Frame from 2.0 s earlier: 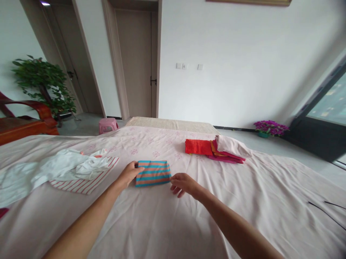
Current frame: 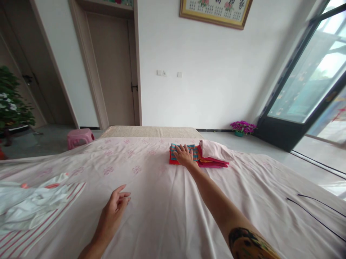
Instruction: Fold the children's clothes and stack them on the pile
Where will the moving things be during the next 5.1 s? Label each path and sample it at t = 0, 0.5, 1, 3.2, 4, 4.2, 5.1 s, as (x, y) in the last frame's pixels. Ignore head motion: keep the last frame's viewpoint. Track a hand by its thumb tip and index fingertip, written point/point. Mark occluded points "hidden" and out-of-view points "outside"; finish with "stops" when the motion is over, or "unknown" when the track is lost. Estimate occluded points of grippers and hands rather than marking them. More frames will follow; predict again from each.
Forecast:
white T-shirt with CHINA print: (16, 203) (16, 203) (16, 203) (135, 200) (133, 237) (132, 236) (132, 197)
left hand: (128, 197)/(125, 187) (127, 196)/(128, 188) (121, 198)/(126, 189) (97, 209)/(96, 203) unknown
right hand: (176, 152)/(176, 145) (175, 151)/(176, 146) (166, 189)/(164, 177) (174, 205)/(172, 191) (161, 181)/(162, 177) (158, 181)/(160, 178) (172, 156)/(170, 151)

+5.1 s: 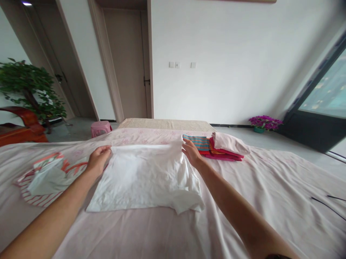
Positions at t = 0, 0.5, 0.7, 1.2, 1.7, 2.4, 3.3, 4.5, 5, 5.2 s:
white T-shirt with CHINA print: (147, 178) (150, 178) (149, 178) (148, 183) (146, 190) (138, 190) (137, 188) (148, 179) (146, 179) (146, 182)
left hand: (112, 151)/(110, 148) (116, 176)/(113, 167) (108, 182)/(109, 172) (108, 212)/(111, 206) (94, 214)/(97, 220) (170, 195)/(166, 193) (169, 186)/(168, 176) (106, 183)/(104, 176) unknown
right hand: (183, 145)/(182, 140) (188, 167)/(187, 160) (191, 173)/(189, 165) (193, 191)/(190, 188) (205, 216)/(192, 217) (188, 187)/(187, 180) (175, 180)/(177, 175) (187, 166)/(186, 164) (192, 186)/(193, 178) (196, 187)/(195, 178)

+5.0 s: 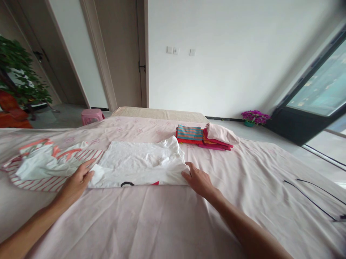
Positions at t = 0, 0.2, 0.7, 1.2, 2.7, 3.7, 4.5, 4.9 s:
white T-shirt with CHINA print: (142, 165) (142, 169) (143, 172) (144, 173) (142, 175) (141, 180) stops
right hand: (185, 172)/(187, 165) (189, 173)/(188, 165) (170, 176)/(167, 165) (173, 163)/(173, 161) (168, 145)/(165, 141) (190, 173)/(180, 170) (183, 157)/(183, 150) (186, 155)/(184, 149)

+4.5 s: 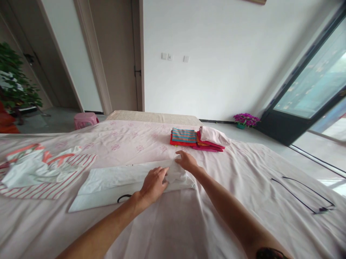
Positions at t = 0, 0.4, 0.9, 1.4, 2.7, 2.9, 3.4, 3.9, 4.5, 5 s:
white T-shirt with CHINA print: (135, 183) (135, 183) (135, 183) (135, 182) (135, 181) (136, 181) (155, 179) (160, 177) stops
left hand: (165, 181)/(170, 170) (161, 186)/(171, 186) (171, 183)/(173, 180) (154, 192)/(160, 185) (94, 181)/(92, 182) (100, 174)/(99, 172) (144, 169)/(142, 167) (152, 165)/(154, 163) (139, 170)/(137, 159) (143, 172)/(141, 169)
right hand: (177, 159)/(178, 152) (180, 157)/(178, 151) (181, 161)/(177, 156) (181, 165)/(178, 158) (169, 172)/(165, 164) (169, 172)/(165, 164) (170, 172)/(166, 164) (170, 173)/(167, 164) (187, 154)/(182, 153) (171, 172)/(166, 169)

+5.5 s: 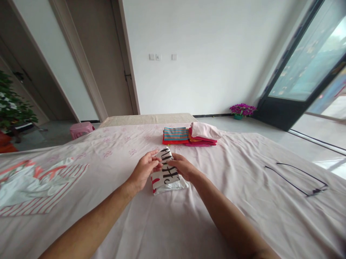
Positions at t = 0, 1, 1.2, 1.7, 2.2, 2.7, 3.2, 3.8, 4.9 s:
white T-shirt with CHINA print: (167, 173) (170, 174) (166, 172) (155, 176) (154, 178) (153, 178) (153, 178) (152, 176) (154, 179)
left hand: (160, 161)/(159, 152) (162, 170)/(156, 160) (159, 165)/(156, 156) (159, 193)/(163, 185) (141, 168)/(141, 163) (137, 164)/(137, 164) (138, 162)/(138, 162) (143, 162)/(143, 165) (150, 170)/(152, 163)
right hand: (166, 161)/(163, 159) (178, 169)/(178, 163) (175, 168)/(174, 161) (175, 165)/(173, 161) (175, 167)/(172, 163) (174, 163)/(171, 162) (173, 161)/(172, 162) (168, 160)/(169, 161) (167, 165)/(163, 164)

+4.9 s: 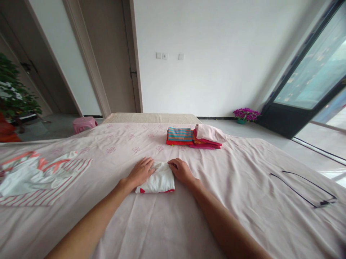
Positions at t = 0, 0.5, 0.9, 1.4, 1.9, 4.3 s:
white T-shirt with CHINA print: (157, 178) (157, 178) (157, 178) (156, 168) (152, 172) (180, 133)
left hand: (154, 169)/(156, 162) (145, 167)/(154, 161) (135, 191)/(149, 177) (145, 162)/(145, 166) (147, 169)/(145, 165) unknown
right hand: (171, 166)/(168, 164) (178, 170)/(167, 164) (176, 170)/(166, 165) (172, 166)/(169, 164) (165, 170)/(163, 163) (174, 142)/(173, 140)

